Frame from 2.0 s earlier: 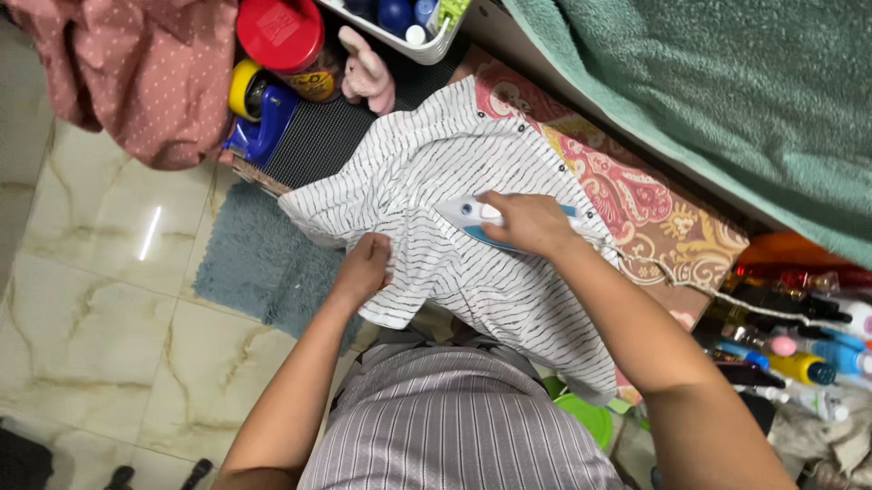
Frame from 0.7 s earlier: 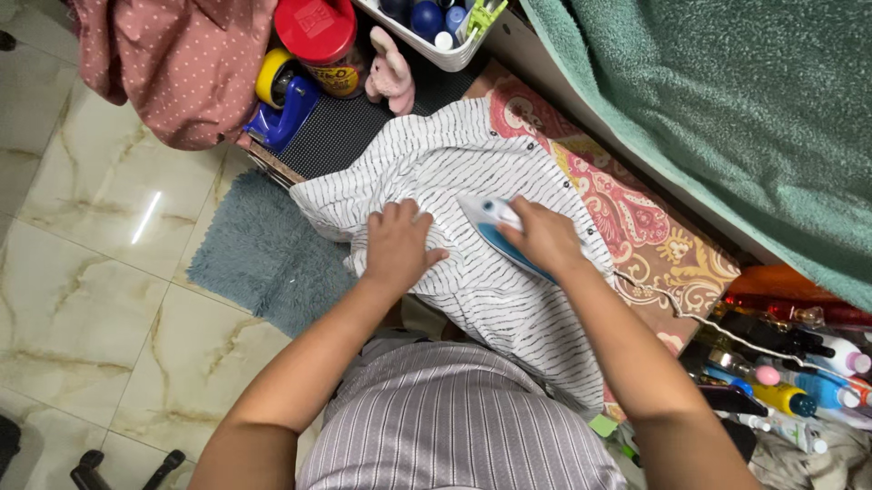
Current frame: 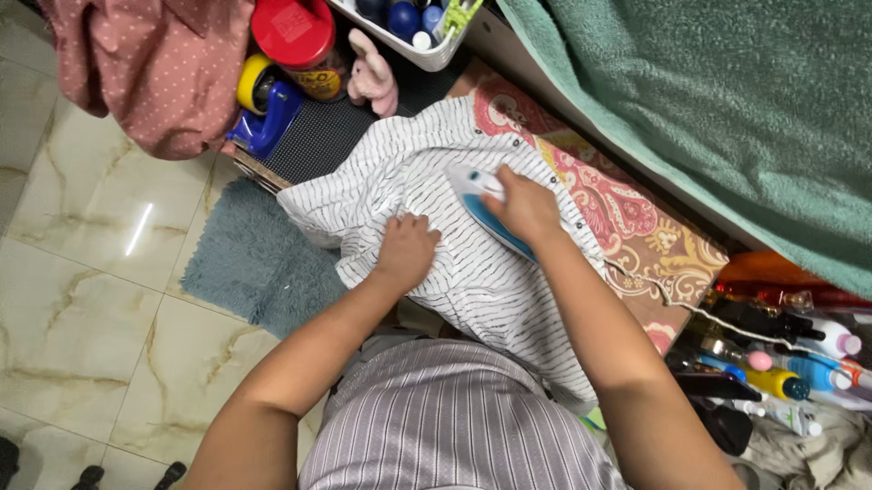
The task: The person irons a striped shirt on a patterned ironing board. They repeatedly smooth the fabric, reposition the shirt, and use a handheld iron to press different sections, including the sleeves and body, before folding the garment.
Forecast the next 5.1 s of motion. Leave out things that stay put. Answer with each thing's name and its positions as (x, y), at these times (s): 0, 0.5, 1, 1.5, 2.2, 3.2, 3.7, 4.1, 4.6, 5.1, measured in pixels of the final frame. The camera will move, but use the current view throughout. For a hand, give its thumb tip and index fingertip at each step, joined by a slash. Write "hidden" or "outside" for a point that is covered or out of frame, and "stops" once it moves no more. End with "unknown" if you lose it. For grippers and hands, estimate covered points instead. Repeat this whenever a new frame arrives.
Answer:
white and blue iron: (490, 204) (556, 196) (705, 273) (691, 239) (669, 266) (562, 269) (548, 274) (543, 300) (534, 297) (547, 299)
white striped shirt: (443, 229) (464, 238) (480, 236) (490, 242) (489, 242) (470, 225) (478, 222) (458, 228) (458, 226) (473, 223)
left hand: (427, 249)/(432, 238) (451, 273)/(456, 258) (488, 283)/(496, 272) (474, 280)/(476, 273) (487, 243)/(478, 224) (430, 279)/(450, 244) (472, 240)/(474, 205) (431, 151)/(432, 132) (420, 222)/(406, 180) (388, 153)/(392, 130)
right hand: (484, 197)/(500, 177) (551, 190)/(586, 167) (704, 297)/(731, 300) (679, 257)/(702, 267) (663, 282)/(685, 278) (552, 269)/(565, 252) (543, 272)/(559, 256) (533, 304)/(547, 283) (532, 303)/(546, 289) (543, 309)/(554, 292)

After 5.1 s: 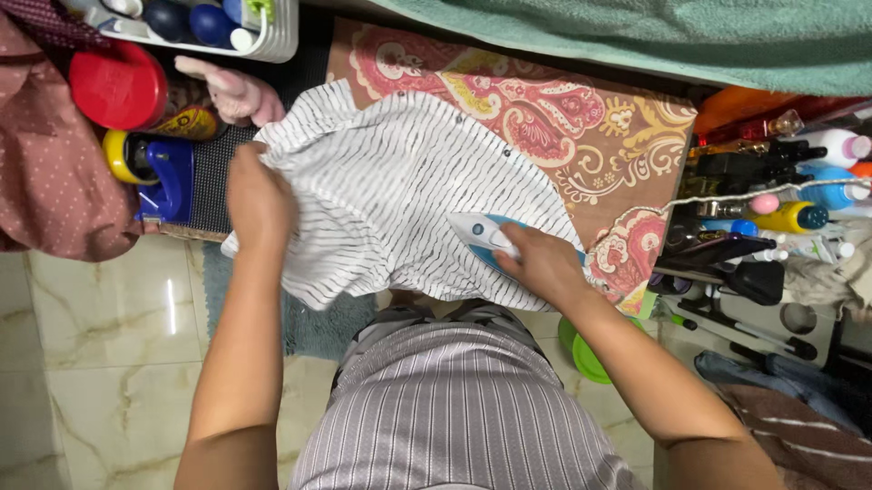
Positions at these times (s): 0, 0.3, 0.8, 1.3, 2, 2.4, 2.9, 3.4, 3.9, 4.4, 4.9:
white and blue iron: (497, 242) (473, 217) (453, 208) (471, 225) (496, 207) (505, 207) (509, 212) (510, 197) (510, 198) (504, 212) (515, 275)
white striped shirt: (395, 197) (390, 201) (379, 196) (385, 200) (399, 207) (408, 215) (413, 216) (422, 217) (421, 213) (418, 222) (419, 220)
left hand: (271, 172)/(260, 148) (257, 169)/(243, 148) (409, 287)/(396, 286) (417, 279)/(415, 288) (432, 268)/(419, 280) (439, 154)/(436, 142) (455, 123)/(457, 114) (453, 112)/(455, 107) (454, 109)/(461, 103) (430, 180)/(439, 173) (456, 192)/(466, 178)
right hand: (496, 255)/(503, 232) (470, 226)/(479, 204) (453, 212)/(458, 187) (470, 218)/(473, 191) (493, 196)/(508, 173) (498, 198)/(518, 182) (502, 215)/(517, 198) (497, 201)/(516, 191) (496, 201)/(513, 184) (494, 210)/(509, 190) (500, 273)/(512, 248)

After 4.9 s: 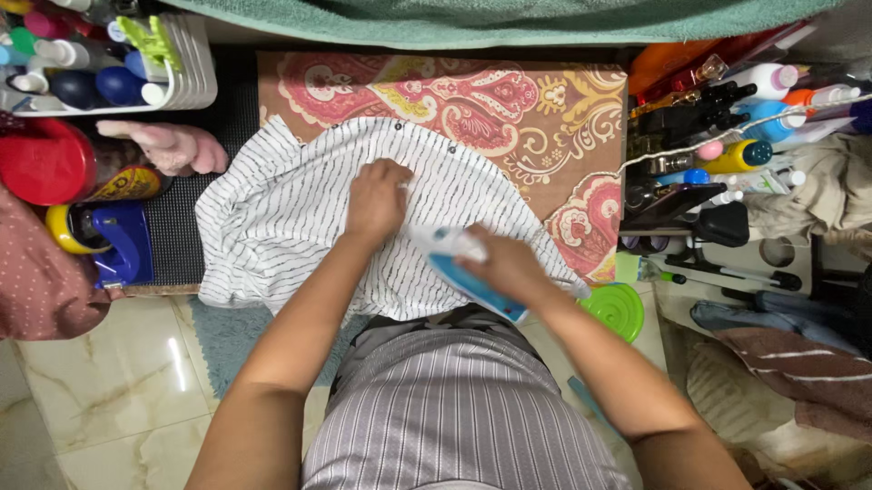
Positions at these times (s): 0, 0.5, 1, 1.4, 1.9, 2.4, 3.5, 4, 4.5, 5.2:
white and blue iron: (466, 264) (580, 74) (584, 122) (576, 124) (576, 124) (576, 124) (576, 124) (576, 124) (576, 124) (491, 223)
white striped shirt: (375, 229) (377, 219) (377, 218) (395, 250) (341, 337) (327, 346) (342, 237) (343, 231) stops
left hand: (402, 194)/(408, 178) (464, 237)/(460, 190) (465, 164)/(456, 133) (458, 225)/(455, 214) (213, 367)/(213, 350) (145, 382)/(147, 360) (188, 164)/(150, 158) (339, 214)/(331, 181) (421, 283)/(418, 239) (408, 223)/(411, 197)
right hand: (457, 265)/(467, 237) (573, 102)/(600, 96) (569, 155)/(597, 140) (514, 219)/(513, 189) (475, 322)/(465, 304) (504, 301)/(505, 281) (520, 145)/(521, 145) (482, 229)/(500, 198) (572, 183)/(614, 168) (502, 228)/(513, 199)

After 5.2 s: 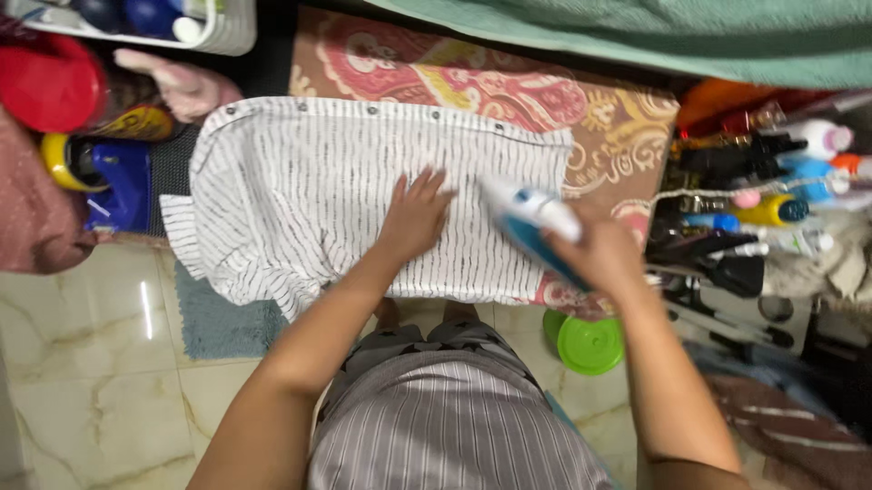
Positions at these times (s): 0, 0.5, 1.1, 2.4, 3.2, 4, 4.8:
white and blue iron: (535, 229) (515, 179) (426, 217) (417, 278) (502, 260) (545, 264) (673, 127)
white striped shirt: (371, 201) (373, 203) (361, 198) (382, 201) (383, 203) (400, 193) (380, 209)
left hand: (443, 212)/(451, 187) (338, 286)/(329, 259) (261, 291)/(247, 262) (264, 285)/(261, 262) (261, 288)/(259, 263) (268, 276)/(269, 247) (493, 281)/(499, 240)
right hand: (546, 236)/(561, 209) (514, 173)/(535, 157) (429, 225)/(423, 195) (432, 290)/(412, 259) (514, 265)/(510, 227) (552, 267)/(553, 230) (666, 146)/(688, 147)

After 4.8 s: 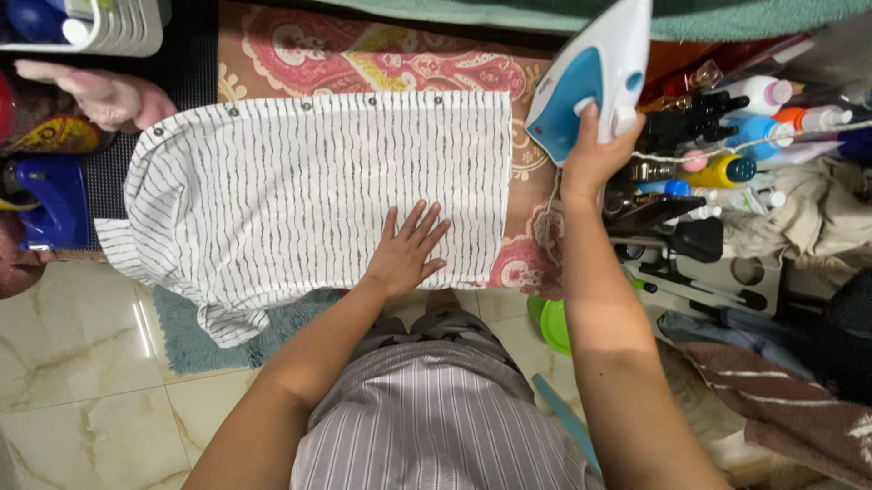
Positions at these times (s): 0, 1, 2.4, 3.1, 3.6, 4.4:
white and blue iron: (590, 84) (581, 175) stops
white striped shirt: (320, 201) (334, 187) (238, 429) (319, 435) (328, 314) (336, 266)
left hand: (444, 263)/(447, 221) (249, 298)/(235, 296) outside (87, 463)/(49, 434) (116, 230)/(100, 217) (319, 226)/(319, 219)
right hand: (593, 106)/(615, 106) (499, 242)/(532, 235) (538, 379)/(537, 366) (595, 347)/(593, 349) (553, 244)/(564, 241) (534, 237)/(545, 230)

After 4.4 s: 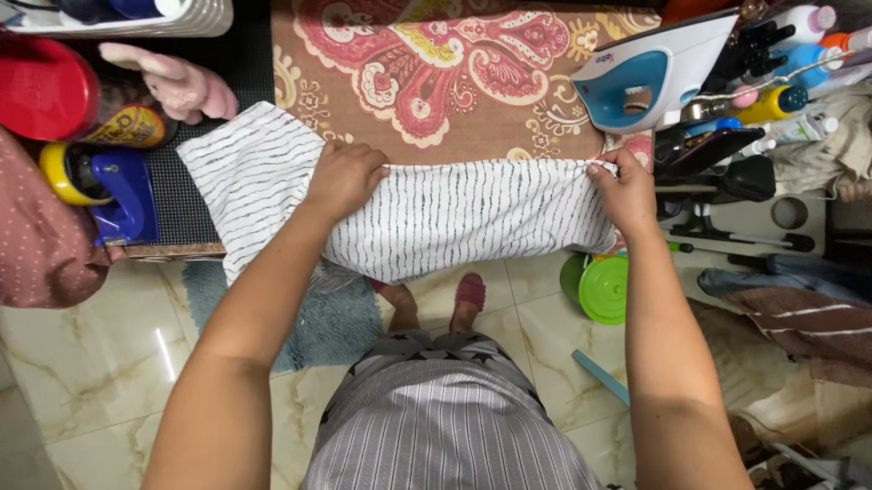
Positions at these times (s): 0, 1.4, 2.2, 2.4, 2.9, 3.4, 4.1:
white striped shirt: (402, 211) (433, 211) (409, 210) (418, 214) (500, 256) (521, 305) (471, 178)
left hand: (386, 171)/(384, 166) (441, 188)/(433, 149) (539, 174)/(547, 158) (554, 195)/(557, 177) (400, 225)/(402, 202) (250, 266)/(252, 262) unknown
right hand: (591, 170)/(601, 164) (562, 195)/(578, 168) (567, 244)/(590, 210) (558, 236)/(589, 193) (712, 252)/(724, 242) (822, 276)/(805, 257) (786, 170)/(789, 157)

